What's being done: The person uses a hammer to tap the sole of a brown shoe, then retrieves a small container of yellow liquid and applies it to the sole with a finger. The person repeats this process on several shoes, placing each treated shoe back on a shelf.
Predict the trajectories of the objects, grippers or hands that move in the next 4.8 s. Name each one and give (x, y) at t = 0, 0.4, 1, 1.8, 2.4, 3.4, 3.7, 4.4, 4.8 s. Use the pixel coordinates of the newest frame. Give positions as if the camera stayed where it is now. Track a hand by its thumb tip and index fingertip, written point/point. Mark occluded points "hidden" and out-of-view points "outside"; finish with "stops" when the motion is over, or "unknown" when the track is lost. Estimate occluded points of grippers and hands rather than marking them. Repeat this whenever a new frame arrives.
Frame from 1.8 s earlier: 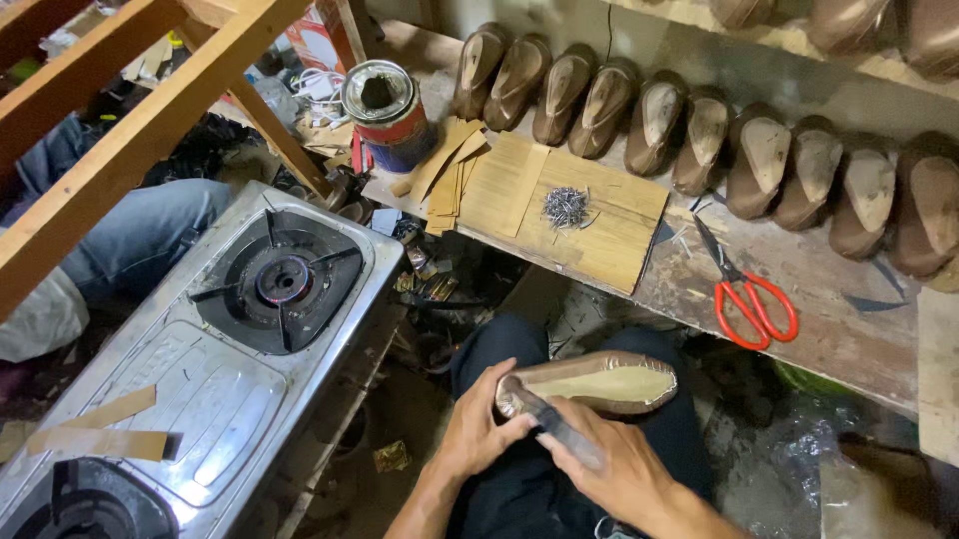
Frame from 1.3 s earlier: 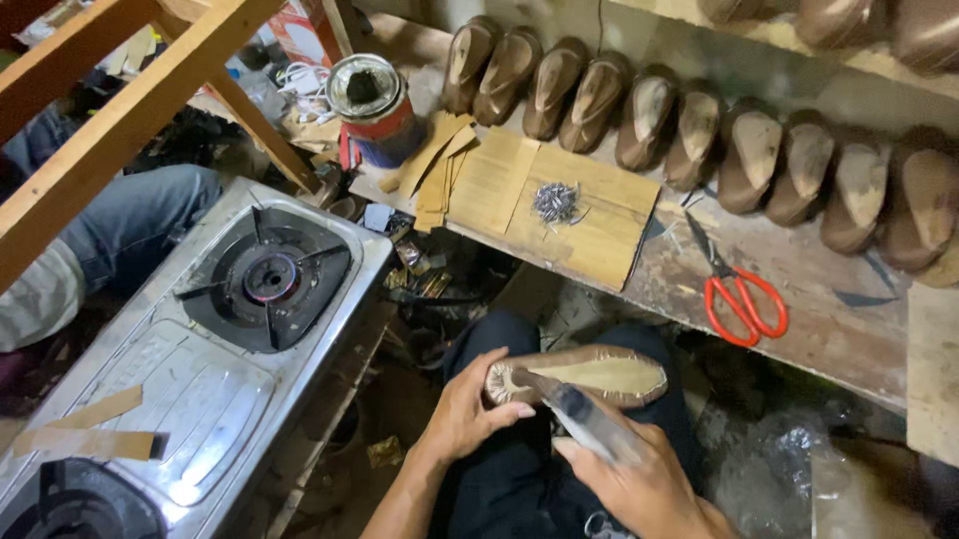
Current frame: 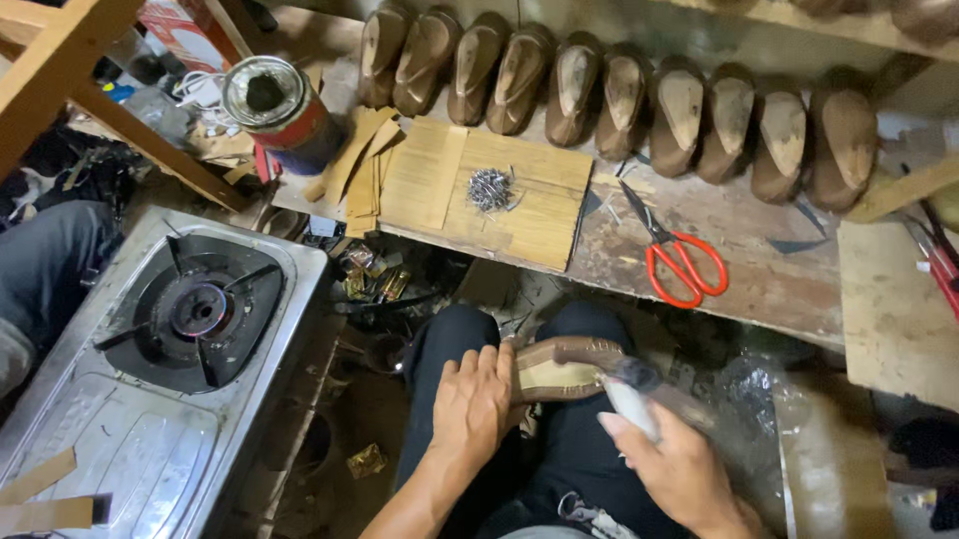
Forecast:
brown shoe on wooden last with tacked sole: (547, 371) (542, 374) (536, 372) (526, 366) (522, 365) (519, 318) (544, 338) (510, 405) (512, 402)
hammer with white-wrapped handle: (634, 407) (652, 414) (625, 404) (622, 390) (782, 317) stops
white-handled pincers: (595, 517) (595, 517) (595, 517) (595, 517) hidden (818, 304) (797, 279) stops
tan cardboard strip: (445, 177) (445, 177) (445, 177) (445, 177) (445, 177) (445, 177) (445, 177) (427, 176) (418, 176)
left hand: (510, 405)/(501, 343) (513, 408)/(498, 346) (505, 407)/(491, 337) (499, 402)/(492, 333) (477, 385)/(534, 384) (474, 305)/(548, 306) (530, 347)/(532, 308) (429, 238)/(402, 232) (387, 233)/(384, 240)
right hand: (617, 429)/(617, 409) (626, 425)/(632, 406) (611, 400)/(615, 387) (611, 403)/(630, 394) (669, 391)/(683, 370) (825, 349)/(837, 330) (701, 401)/(716, 368) (583, 405)/(590, 375) (580, 391)/(592, 361)

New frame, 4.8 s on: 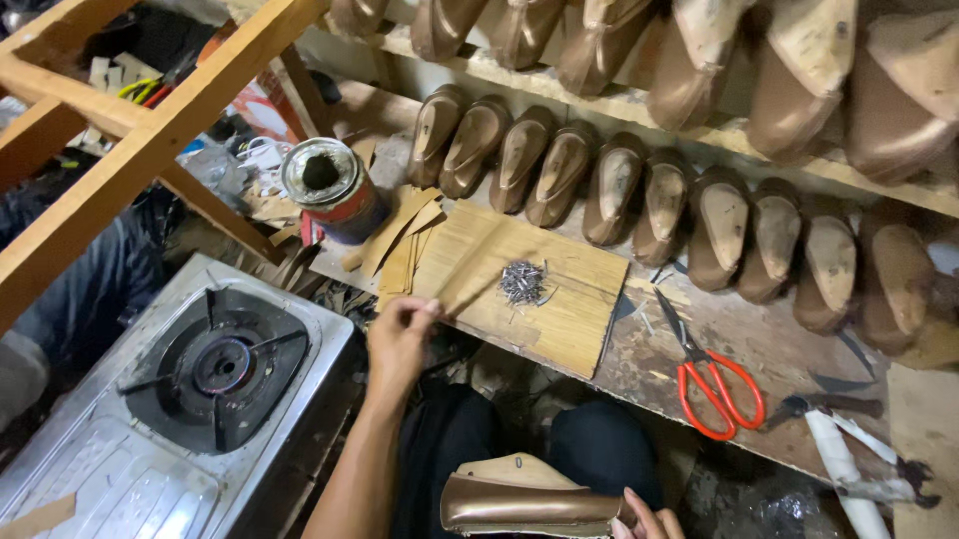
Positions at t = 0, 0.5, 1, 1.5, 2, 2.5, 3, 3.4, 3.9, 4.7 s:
brown shoe on wooden last with tacked sole: (532, 497) (542, 479) (542, 485) (561, 465) (547, 468) (546, 470) (540, 463) (541, 453) stops
hammer with white-wrapped handle: (839, 466) (839, 466) (839, 466) (839, 466) (839, 466) (839, 466) (837, 445) (855, 439) outside outside
tan cardboard strip: (470, 262) (194, 336) (514, 528) (580, 463) (552, 468) (551, 469) (546, 466) (545, 454) stops
left hand: (431, 308)/(427, 313) (192, 394)/(182, 396) (416, 530)/(419, 524) (483, 440)/(489, 417) (477, 443)/(484, 425) (487, 455)/(481, 432) (480, 452)/(473, 427) (481, 442)/(475, 418) (479, 439)/(474, 417) (472, 439)/(470, 420)
right hand: (606, 497)/(622, 467) (612, 460)/(624, 431) outside/(604, 500) (649, 487)/(646, 464) (604, 484)/(603, 463) (690, 476)/(697, 453) (814, 460)/(839, 452) (848, 452)/(870, 437) (616, 538)/(614, 501) outside/(741, 533)

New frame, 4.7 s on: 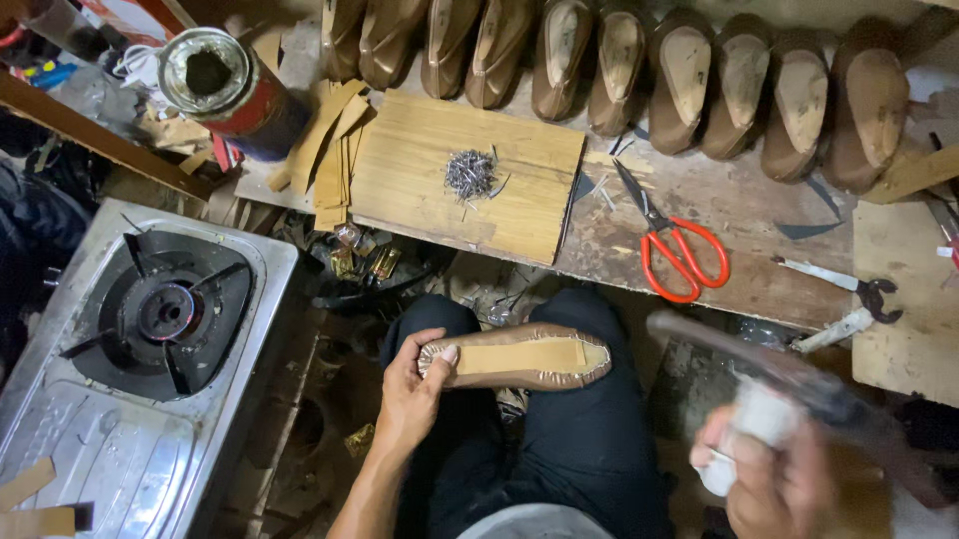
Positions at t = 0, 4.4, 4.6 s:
hammer with white-wrapped handle: (761, 419) (828, 343) (828, 343)
right hand: (717, 426)/(712, 394) (666, 476)/(671, 469) outside/(681, 535)

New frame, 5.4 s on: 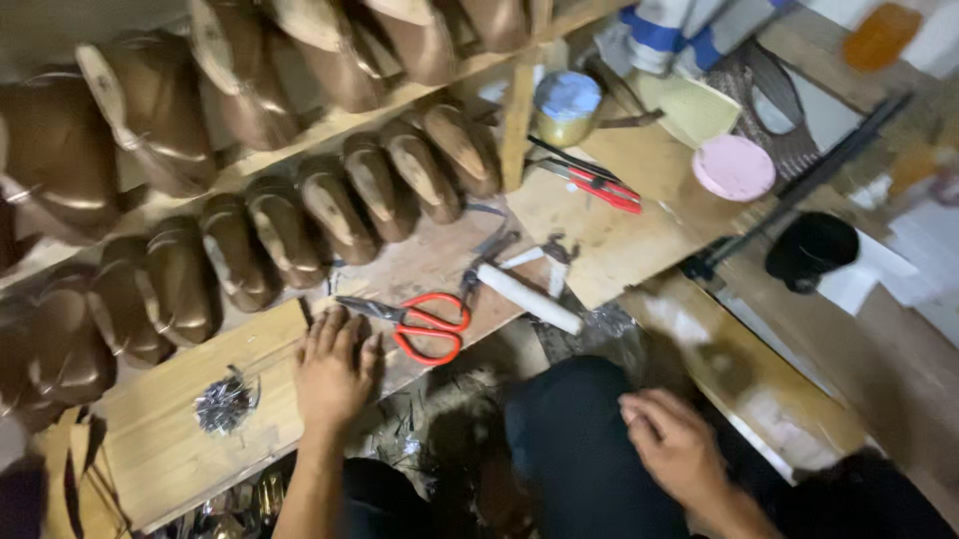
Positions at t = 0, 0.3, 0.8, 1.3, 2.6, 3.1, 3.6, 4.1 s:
red-handled scissors: (415, 320) (415, 320) (415, 320) (415, 320) (441, 320) (457, 275) (426, 302) (605, 218)
small plastic container of yellow glue: (730, 174) (730, 174) (731, 160) (625, 180) (358, 333) stops
round pink lid: (734, 166) (734, 166) (730, 154) (623, 169) (354, 324) stops
left hand: (368, 344)/(350, 319) (373, 346)/(356, 319) (382, 339)/(365, 317) (392, 331)/(373, 295) (398, 356)/(325, 304) (393, 360)/(321, 311) stops
right hand: (631, 415)/(629, 402) (724, 231)/(742, 215) (697, 179)/(729, 141) (601, 208)/(629, 150) (445, 331)/(437, 286) (470, 290)/(467, 263) (456, 317)/(446, 284) (608, 230)/(615, 206)

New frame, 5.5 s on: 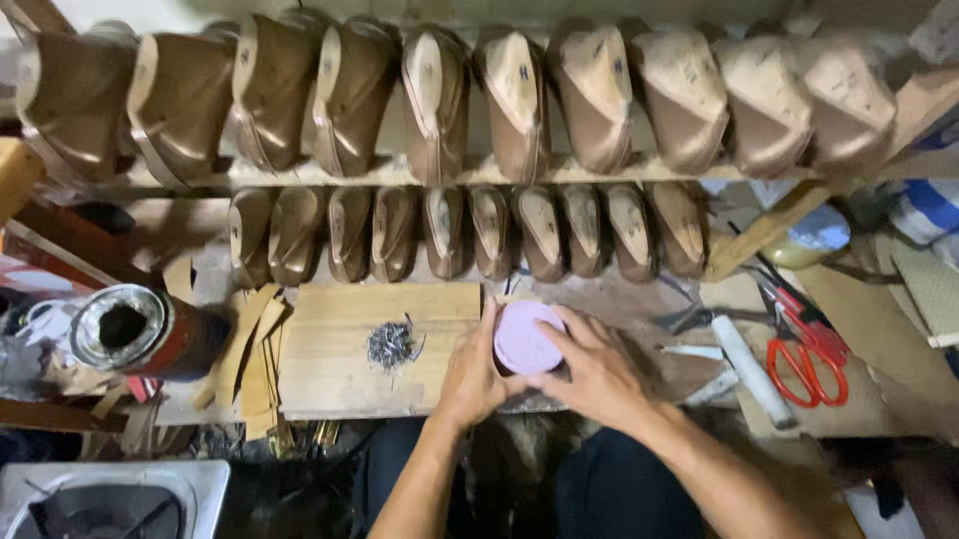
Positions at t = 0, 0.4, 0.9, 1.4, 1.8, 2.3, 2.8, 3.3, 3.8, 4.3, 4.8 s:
round pink lid: (529, 335) (524, 340) (528, 337) (530, 336) (529, 334) (600, 315) (668, 334) (664, 355) (699, 350) (834, 367) (813, 352)
left hand: (532, 384)/(489, 295) (523, 386)/(489, 301) (532, 384)/(495, 304) (536, 375)/(497, 319) (529, 375)/(501, 320) (551, 388)/(509, 316) (546, 393)/(502, 309) (538, 392)/(504, 315) (538, 391)/(505, 316) (538, 392)/(495, 308) outside/(567, 445)
right hand: (540, 379)/(545, 322) (519, 388)/(510, 317) (524, 392)/(501, 308) (546, 380)/(503, 319) (521, 386)/(505, 309) (600, 326)/(582, 273) (718, 335)/(670, 290) (697, 367)/(680, 314) (716, 366)/(734, 311) (828, 367)/(880, 352) (641, 400)/(652, 374)

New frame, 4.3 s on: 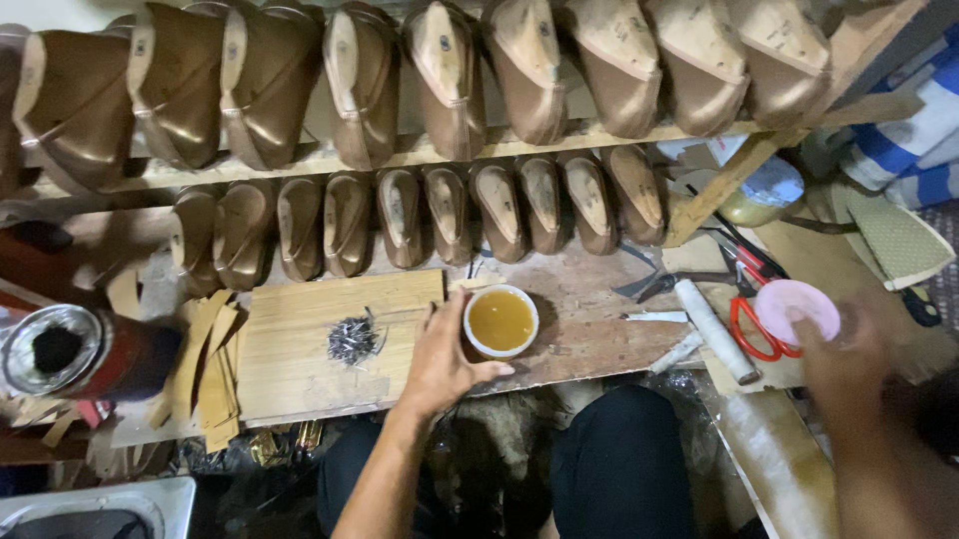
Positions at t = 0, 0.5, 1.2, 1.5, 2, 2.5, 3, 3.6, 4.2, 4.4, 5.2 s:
hammer with white-wrapped handle: (710, 322) (683, 310) (672, 303) stops
round pink lid: (796, 313) (776, 300) stops
brown shoe on wooden last: (195, 241) (195, 241) (195, 241) (195, 241) (186, 235) (140, 233) (151, 239) stops
brown shoe on wooden last: (244, 235) (244, 235) (244, 235) (244, 235) (244, 235) (244, 235) (216, 231) (208, 234) stops
brown shoe on wooden last: (300, 229) (300, 229) (300, 229) (300, 229) (300, 229) (300, 229) (300, 229) (280, 222) (261, 228) stops
brown shoe on wooden last: (348, 225) (348, 225) (348, 225) (348, 225) (348, 225) (348, 225) (348, 225) (348, 225) (341, 215) (323, 218) (312, 228)
brown shoe on wooden last: (400, 219) (400, 219) (400, 219) (400, 219) (400, 219) (400, 219) (400, 219) (400, 219) (400, 219) (400, 219) (369, 212)
left hand: (507, 367)/(458, 287) (516, 523)/(526, 415) (422, 480)/(463, 420) (278, 266)/(260, 244) (202, 239)/(171, 239) (171, 230)/(137, 215) (226, 247)/(192, 235) (289, 236)/(267, 208) (347, 234)/(307, 207) (329, 235)/(303, 214) (380, 229)/(366, 217)
right hand: (789, 313)/(837, 294) (611, 364)/(620, 337) (542, 313)/(544, 287) (533, 318)/(537, 286) (536, 320)/(538, 286) (539, 323)/(541, 286) (538, 321)/(540, 285) stops

